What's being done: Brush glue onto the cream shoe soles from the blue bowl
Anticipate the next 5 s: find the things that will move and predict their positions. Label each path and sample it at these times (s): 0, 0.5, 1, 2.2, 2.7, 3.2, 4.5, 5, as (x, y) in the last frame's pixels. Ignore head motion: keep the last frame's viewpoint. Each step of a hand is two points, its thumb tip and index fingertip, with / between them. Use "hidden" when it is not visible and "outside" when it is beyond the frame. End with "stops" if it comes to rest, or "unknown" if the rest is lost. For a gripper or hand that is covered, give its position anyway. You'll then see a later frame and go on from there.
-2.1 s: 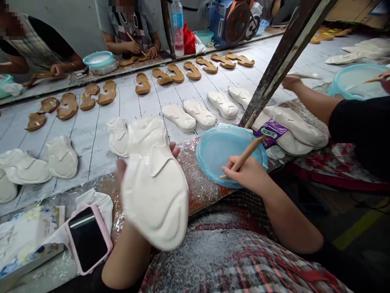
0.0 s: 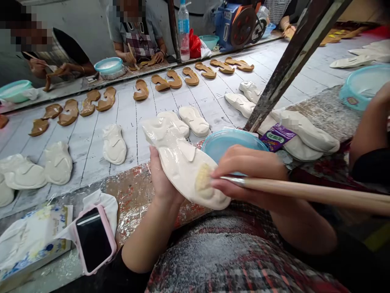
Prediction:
wooden-handled glue brush: (292, 190) (268, 253) (308, 172) (280, 253) (305, 264) (328, 196) (339, 192) (321, 247)
cream shoe sole: (185, 164) (130, 154) (99, 148) stops
cream shoe sole: (176, 123) (176, 123) hidden hidden (168, 148) (180, 162) hidden (190, 223)
right hand: (214, 192)/(220, 194) (272, 262)/outside (241, 166)/(247, 176) (214, 219)/(221, 213) (228, 241)/(226, 228) (242, 201)/(248, 193) (247, 161)/(248, 159) (230, 188)/(233, 186)

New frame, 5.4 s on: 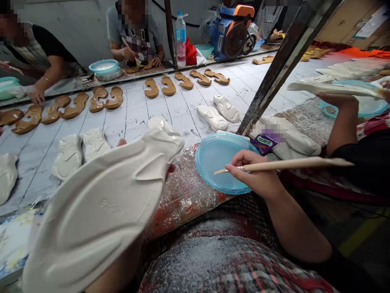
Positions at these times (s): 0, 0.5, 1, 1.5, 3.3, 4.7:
wooden-handled glue brush: (283, 165) (262, 167) (269, 238) (292, 245) (254, 167) (283, 229)
cream shoe sole: (163, 180) (153, 165) (165, 160) (163, 163) (107, 147) (107, 147)
cream shoe sole: (157, 125) (157, 125) hidden hidden (149, 134) (152, 133)
right hand: (226, 167)/(233, 170) (222, 171)/(230, 180) (206, 204)/(210, 206) (225, 241)/(227, 234) (221, 167)/(230, 177) (222, 222)/(221, 213)

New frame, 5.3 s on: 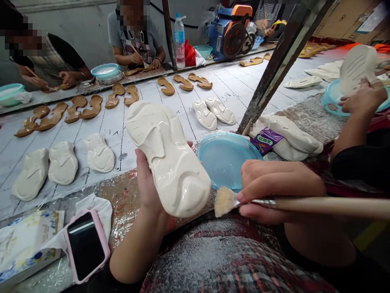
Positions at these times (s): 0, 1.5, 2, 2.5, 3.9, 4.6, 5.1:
wooden-handled glue brush: (302, 205) (289, 210) (296, 232) (240, 161) (290, 215) (285, 236) (300, 202)
cream shoe sole: (168, 159) hidden (181, 212) (154, 180) (170, 173) (161, 169) (114, 140)
right hand: (234, 211)/(237, 207) (222, 180)/(221, 166) (243, 262)/(235, 240) (219, 170)/(229, 178) (245, 222)/(236, 229) (215, 228)/(216, 223) (230, 189)/(230, 190)

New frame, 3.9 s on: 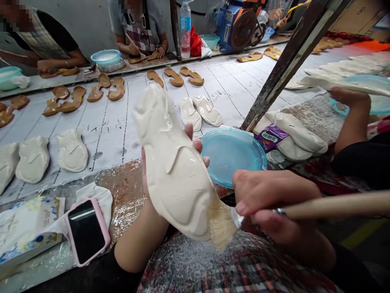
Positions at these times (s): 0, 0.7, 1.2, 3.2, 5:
wooden-handled glue brush: (302, 211) (291, 232) (306, 199) (301, 189) (239, 230)
cream shoe sole: (174, 164) (167, 159) (122, 129) (67, 132) (67, 132)
cream shoe sole: (299, 133) (299, 133) hidden (257, 141) (165, 151)
left hand: (146, 143)/(184, 129) (129, 146)/(161, 129) (94, 133)/(114, 124) (190, 174)/(193, 146) (152, 162)/(202, 155)
right hand: (253, 216)/(241, 223) (219, 220)/(219, 216) (234, 184)/(234, 185) (246, 183)/(264, 159) (209, 223)/(205, 204)

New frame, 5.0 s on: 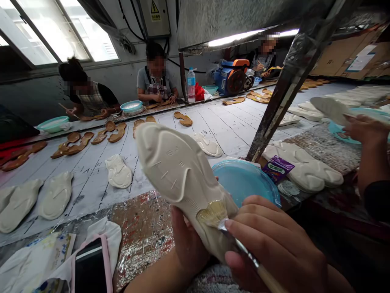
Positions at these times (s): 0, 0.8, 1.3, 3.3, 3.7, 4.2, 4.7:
wooden-handled glue brush: (256, 267) (307, 279) (313, 187) (285, 191) (289, 196) (301, 267) (307, 284)
cream shoe sole: (186, 187) (182, 187) (179, 191) hidden (180, 200) (177, 189) (173, 194)
left hand: (171, 195)/(214, 188) (159, 179)/(193, 170) (158, 182)/(200, 176) unknown
right hand: (226, 259)/(221, 238) (248, 277)/(238, 258) (244, 192)/(248, 210) (238, 192)/(245, 199) (240, 200)/(248, 211) (236, 248)/(234, 248) (254, 278)/(247, 273)

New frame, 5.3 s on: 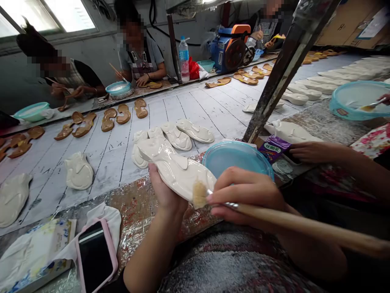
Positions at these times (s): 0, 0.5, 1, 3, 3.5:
wooden-handled glue brush: (289, 220) (285, 245) (306, 263) (311, 155) (314, 149)
cream shoe sole: (177, 168) (171, 168) (158, 177) (94, 167) (94, 167)
left hand: (148, 162)/(171, 151) (141, 164)/(171, 150) (129, 172)/(178, 162) unknown
right hand: (214, 210)/(212, 208) (214, 200)/(218, 209) (229, 251)/(220, 230) (302, 141)/(306, 143) (312, 139)/(317, 138)

